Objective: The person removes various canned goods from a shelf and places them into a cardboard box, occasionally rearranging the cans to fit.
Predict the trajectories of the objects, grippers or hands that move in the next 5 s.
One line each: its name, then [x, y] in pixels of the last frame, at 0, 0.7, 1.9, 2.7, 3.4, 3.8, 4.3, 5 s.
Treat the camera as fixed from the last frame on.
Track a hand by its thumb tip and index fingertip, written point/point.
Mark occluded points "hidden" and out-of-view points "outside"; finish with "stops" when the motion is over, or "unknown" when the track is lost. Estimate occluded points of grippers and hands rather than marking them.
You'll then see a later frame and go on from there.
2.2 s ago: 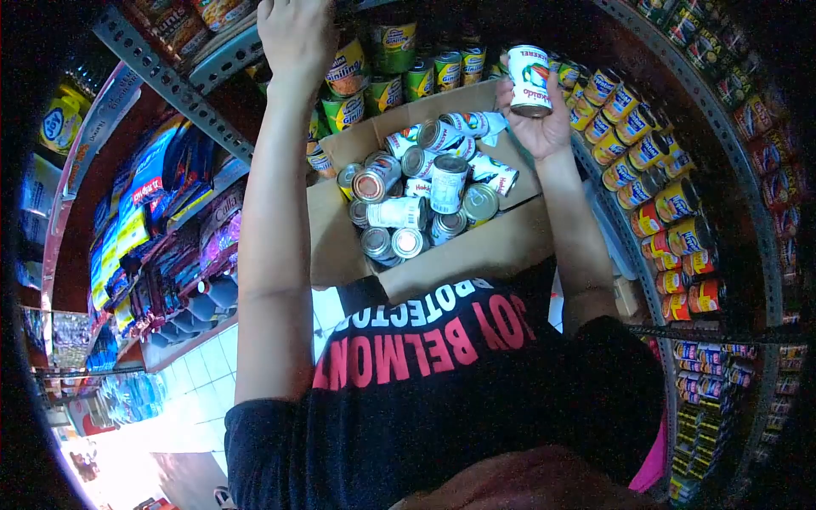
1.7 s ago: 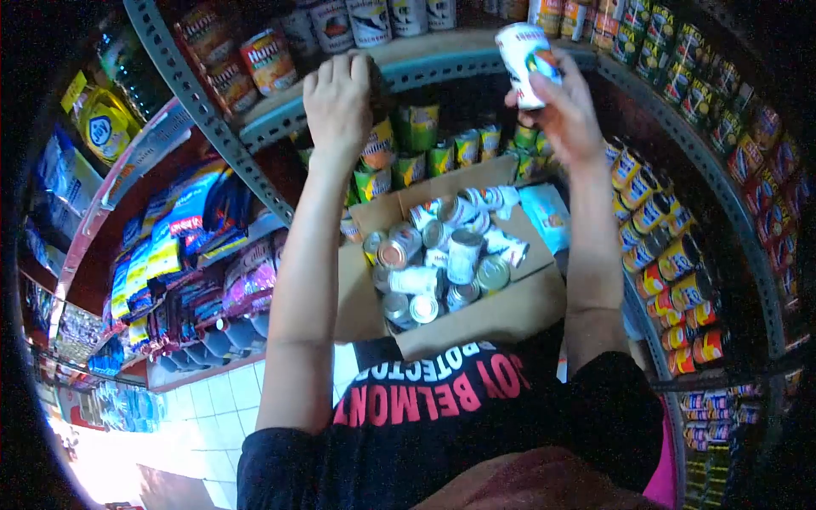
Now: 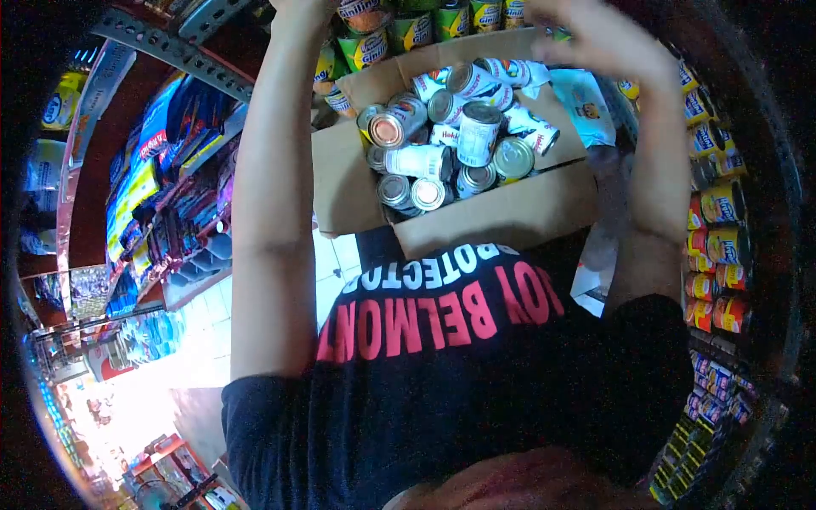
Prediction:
white Hokkaido mackerel can: [473, 82] outside hidden hidden hidden hidden hidden hidden
white Hokkaido mackerel can: [478, 134] [478, 134] [478, 134] [475, 137] [476, 136] [476, 136] [477, 135] [520, 21]
left hand: outside outside outside [421, 103]/[424, 33] [399, 137]/[384, 100] unknown
right hand: [543, 43]/[535, 10] outside unknown

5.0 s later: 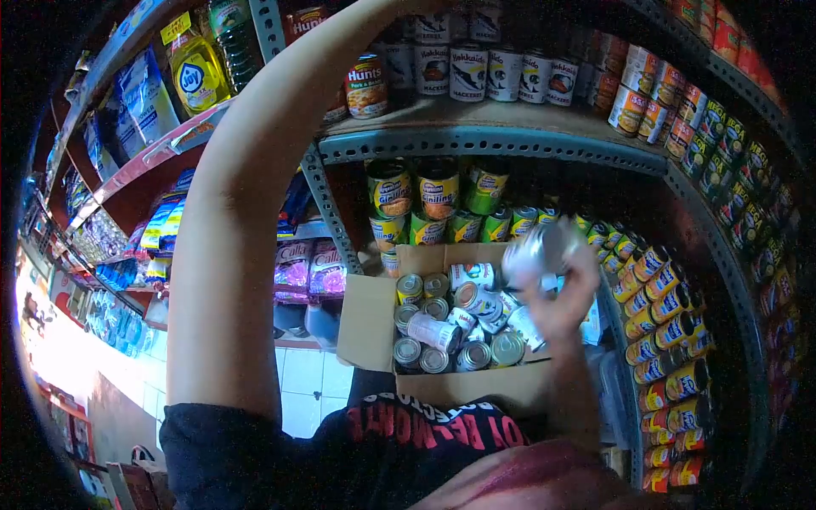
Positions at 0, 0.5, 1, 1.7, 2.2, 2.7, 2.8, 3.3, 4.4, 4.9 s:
white Hokkaido mackerel can: [538, 252] [492, 12] [477, 23] stops
white Hokkaido mackerel can: [527, 328] [527, 328] [527, 328] [527, 328] [527, 328] [525, 324] [533, 320] [604, 153] hidden hidden
left hand: [444, 17]/outside [436, 26]/[420, 1] [435, 15]/outside [440, 18]/outside [432, 317]/[455, 281] [436, 353]/[439, 318] stops
right hand: [517, 275]/[561, 248] [487, 7]/outside [477, 22]/outside [475, 23]/outside [525, 316]/[527, 289] [522, 345]/[526, 304] [535, 338]/[539, 300] [629, 165]/[615, 148] [524, 23]/outside [513, 35]/outside

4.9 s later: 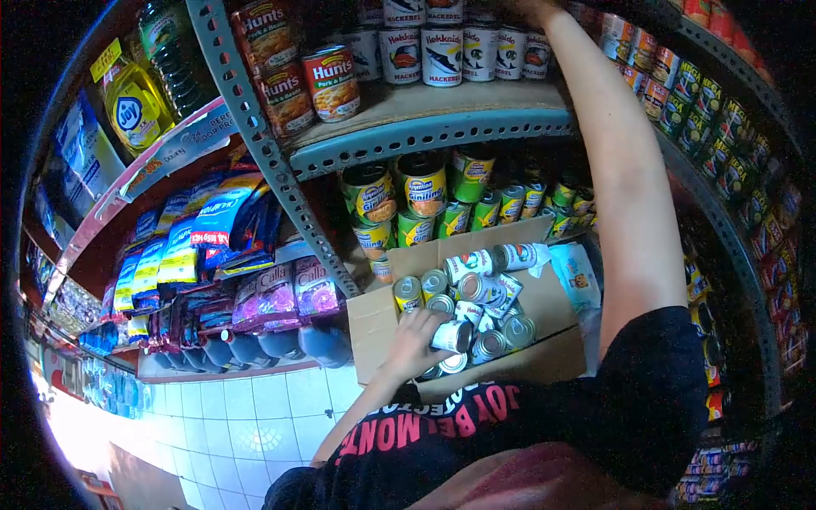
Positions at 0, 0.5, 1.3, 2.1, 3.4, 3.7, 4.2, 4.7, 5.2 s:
white Hokkaido mackerel can: [451, 335] [450, 334] [469, 189] [518, 131] hidden hidden hidden hidden hidden
white Hokkaido mackerel can: [516, 256] [516, 256] [516, 256] [516, 256] [516, 256] [516, 256] [513, 257] [521, 254] [580, 81]
left hand: [451, 352]/[447, 318] [450, 351]/[442, 315] [481, 216]/[445, 152] [522, 133]/[477, 86] [463, 125]/[443, 111] [465, 150]/[455, 113] [432, 136]/[445, 106] stops
right hand: [482, 10]/outside outside [485, 221]/[473, 147] [540, 158]/[534, 90] [559, 126]/[572, 90] [544, 253]/[538, 227] [516, 269]/[510, 243] [516, 262]/[518, 227] [580, 81]/[609, 52]

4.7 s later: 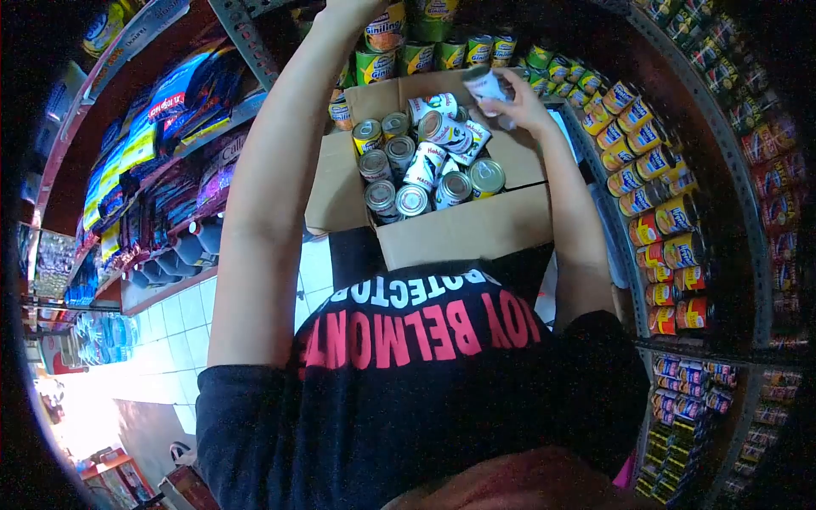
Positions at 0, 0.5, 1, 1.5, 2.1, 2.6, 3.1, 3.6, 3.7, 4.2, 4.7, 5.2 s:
white Hokkaido mackerel can: [488, 94] outside outside outside hidden hidden hidden hidden hidden hidden hidden hidden
white Hokkaido mackerel can: [433, 107] [433, 107] [433, 107] [433, 107] [433, 107] [433, 107] [443, 110] [470, 41] [479, 22] outside outside outside
right hand: [482, 102]/[485, 70] outside outside unknown

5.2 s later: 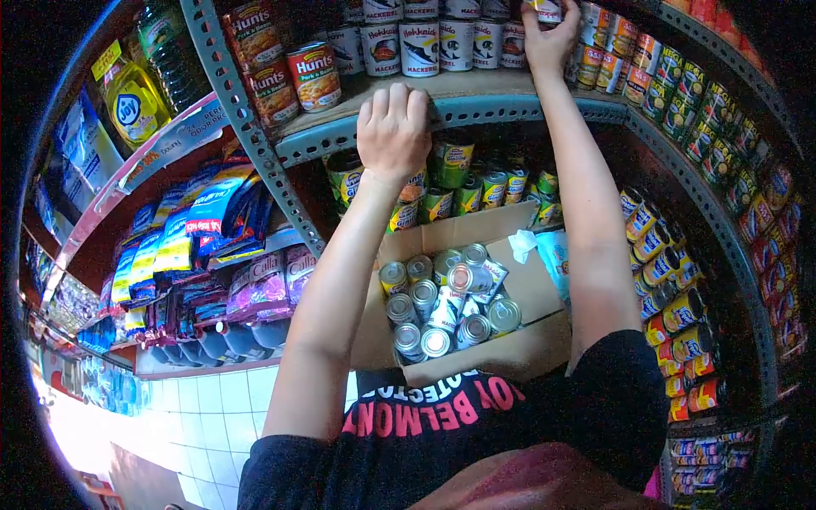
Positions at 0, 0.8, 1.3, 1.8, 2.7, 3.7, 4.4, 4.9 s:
white Hokkaido mackerel can: [543, 9] [514, 7] [512, 11] [504, 8] stops
left hand: [416, 111]/[417, 102] [416, 110]/[417, 102] [417, 109]/[416, 104] [417, 115]/[419, 100] [445, 131]/[430, 98] [459, 31]/[445, 21] [480, 23]/[474, 20] [484, 24]/[483, 10]
right hand: [527, 5]/outside outside [498, 9]/outside [496, 15]/[516, 9] [523, 18]/[523, 25] [521, 18]/[519, 23] [519, 19]/[520, 21] [510, 14]/outside

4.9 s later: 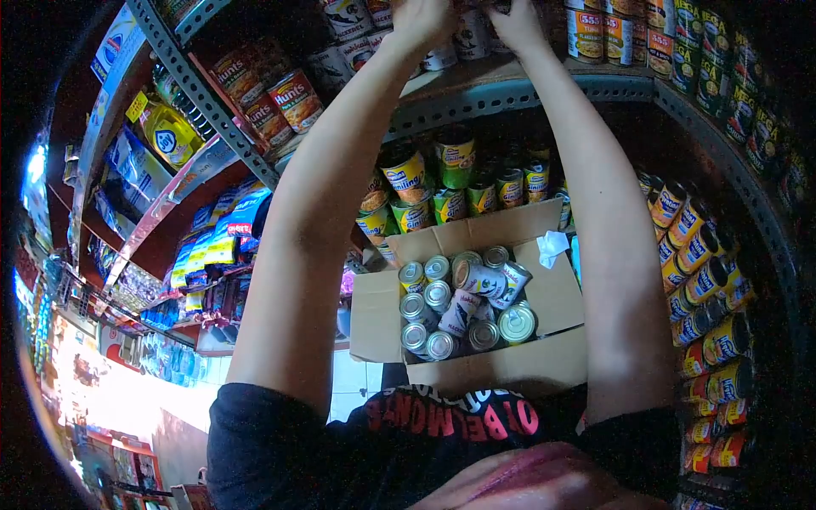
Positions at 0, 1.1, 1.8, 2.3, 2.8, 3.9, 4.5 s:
left hand: [450, 14]/outside outside unknown

